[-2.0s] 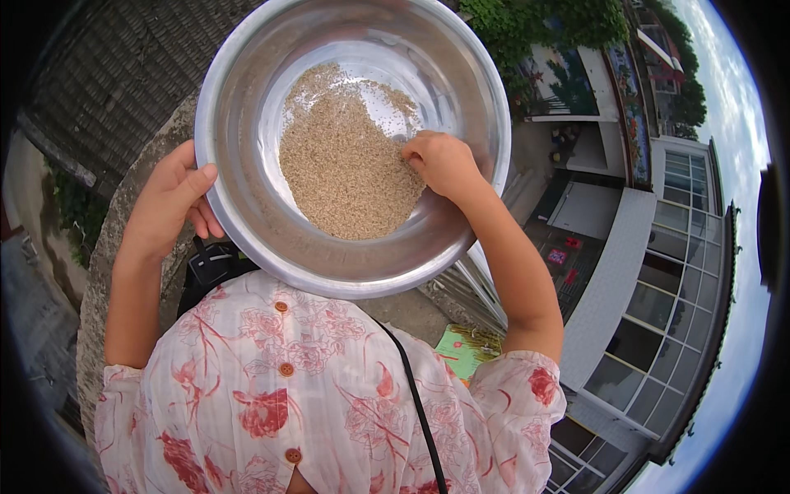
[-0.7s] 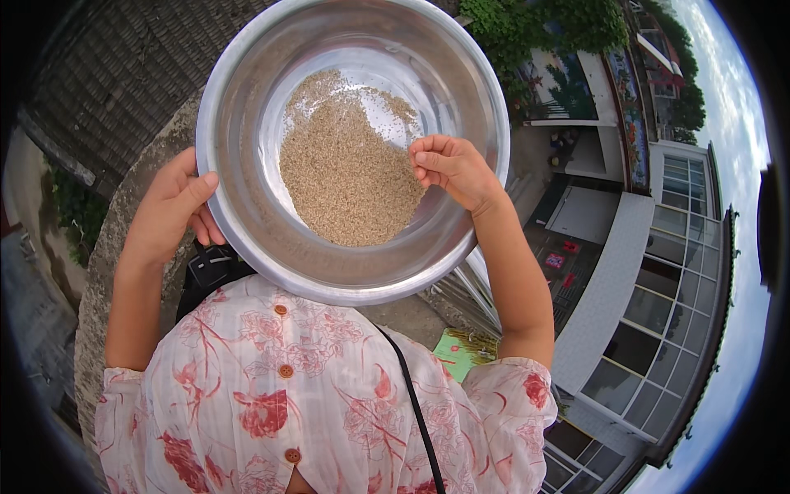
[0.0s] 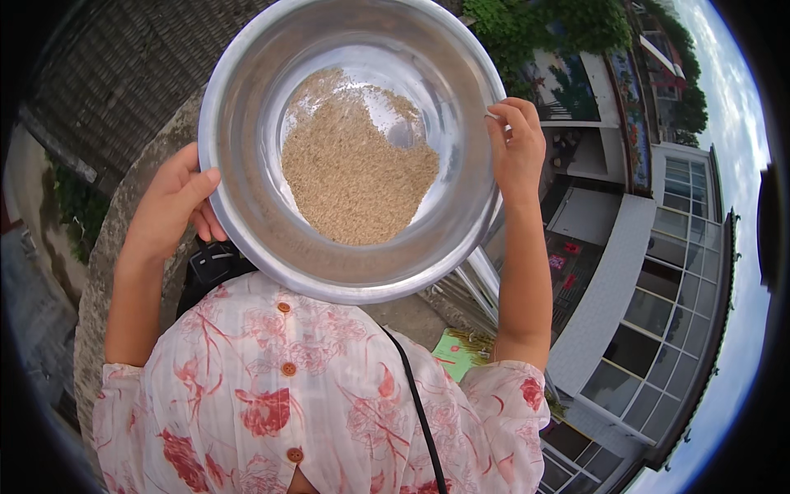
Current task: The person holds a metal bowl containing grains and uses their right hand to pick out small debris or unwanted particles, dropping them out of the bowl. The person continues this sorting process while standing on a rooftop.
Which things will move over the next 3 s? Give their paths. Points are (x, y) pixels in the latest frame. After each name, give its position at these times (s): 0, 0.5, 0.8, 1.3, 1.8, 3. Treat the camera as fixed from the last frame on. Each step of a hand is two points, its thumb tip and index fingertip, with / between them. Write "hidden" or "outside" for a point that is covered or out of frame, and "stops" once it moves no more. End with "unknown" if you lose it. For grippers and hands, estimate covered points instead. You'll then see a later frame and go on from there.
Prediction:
right hand: (487, 121)/(492, 111) (406, 165)/(406, 162) (404, 165)/(405, 165) (417, 154)/(410, 161) (467, 139)/(460, 135) (431, 156)/(434, 154)

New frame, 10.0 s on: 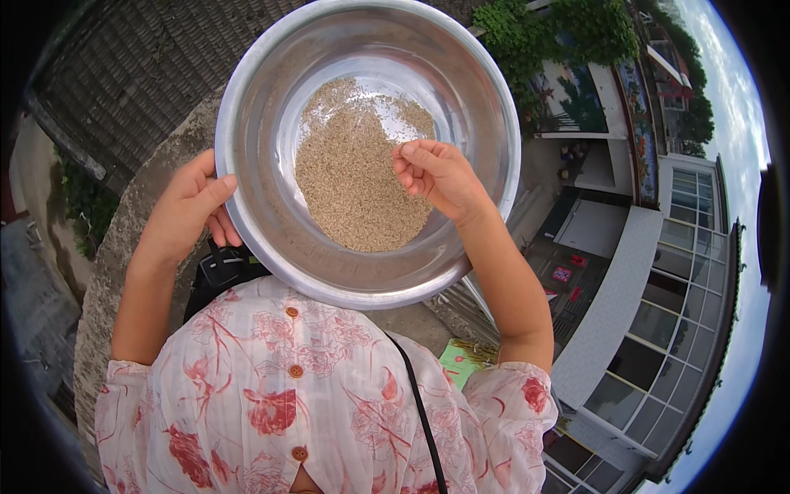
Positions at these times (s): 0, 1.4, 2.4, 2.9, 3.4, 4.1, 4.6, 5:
right hand: (408, 148)/(397, 155) (375, 121)/(375, 121) (386, 134)/(377, 128) (383, 127)/(377, 125) (381, 125)/(378, 125) (387, 127)/(388, 127) (456, 104)/(453, 108) (555, 115)/(553, 115)

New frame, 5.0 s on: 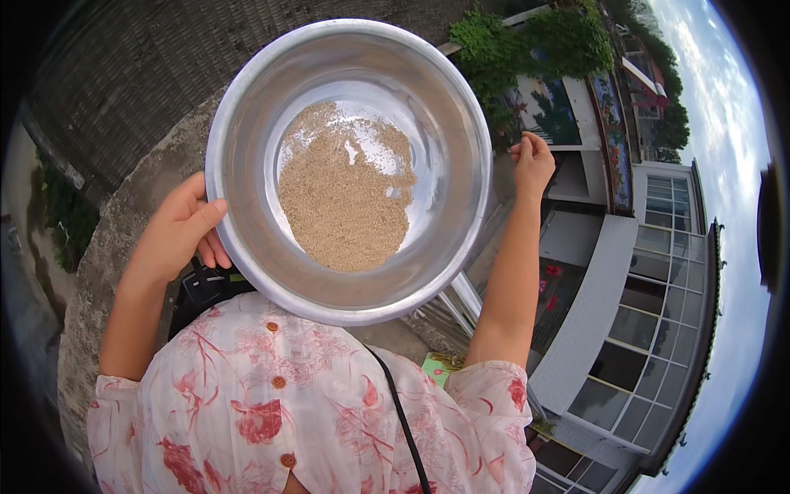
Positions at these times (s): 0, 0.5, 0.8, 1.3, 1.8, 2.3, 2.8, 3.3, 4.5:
right hand: (527, 135)/(525, 134) (452, 119)/(451, 124) (423, 120)/(421, 112) (375, 149)/(369, 141) (342, 149)/(343, 147) (363, 146)/(361, 145) (367, 143)/(361, 135) (489, 104)/(491, 84) (317, 173)/(313, 163)

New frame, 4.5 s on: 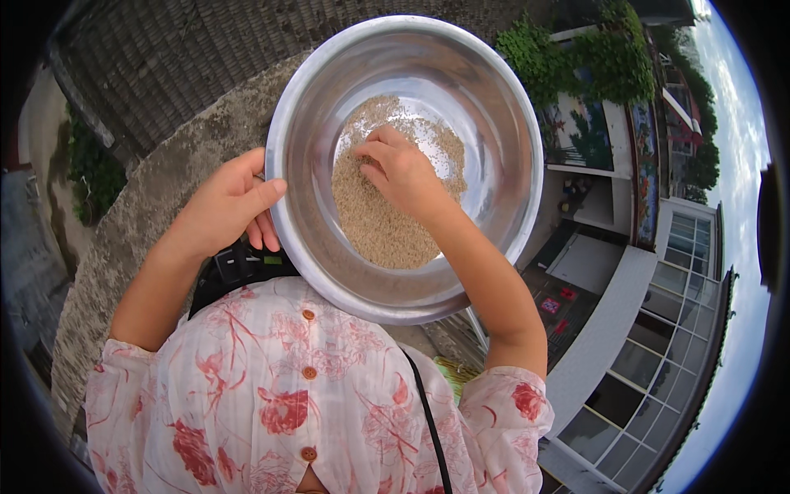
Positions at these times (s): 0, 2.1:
right hand: (374, 165)/(370, 154) (411, 110)/(408, 106)

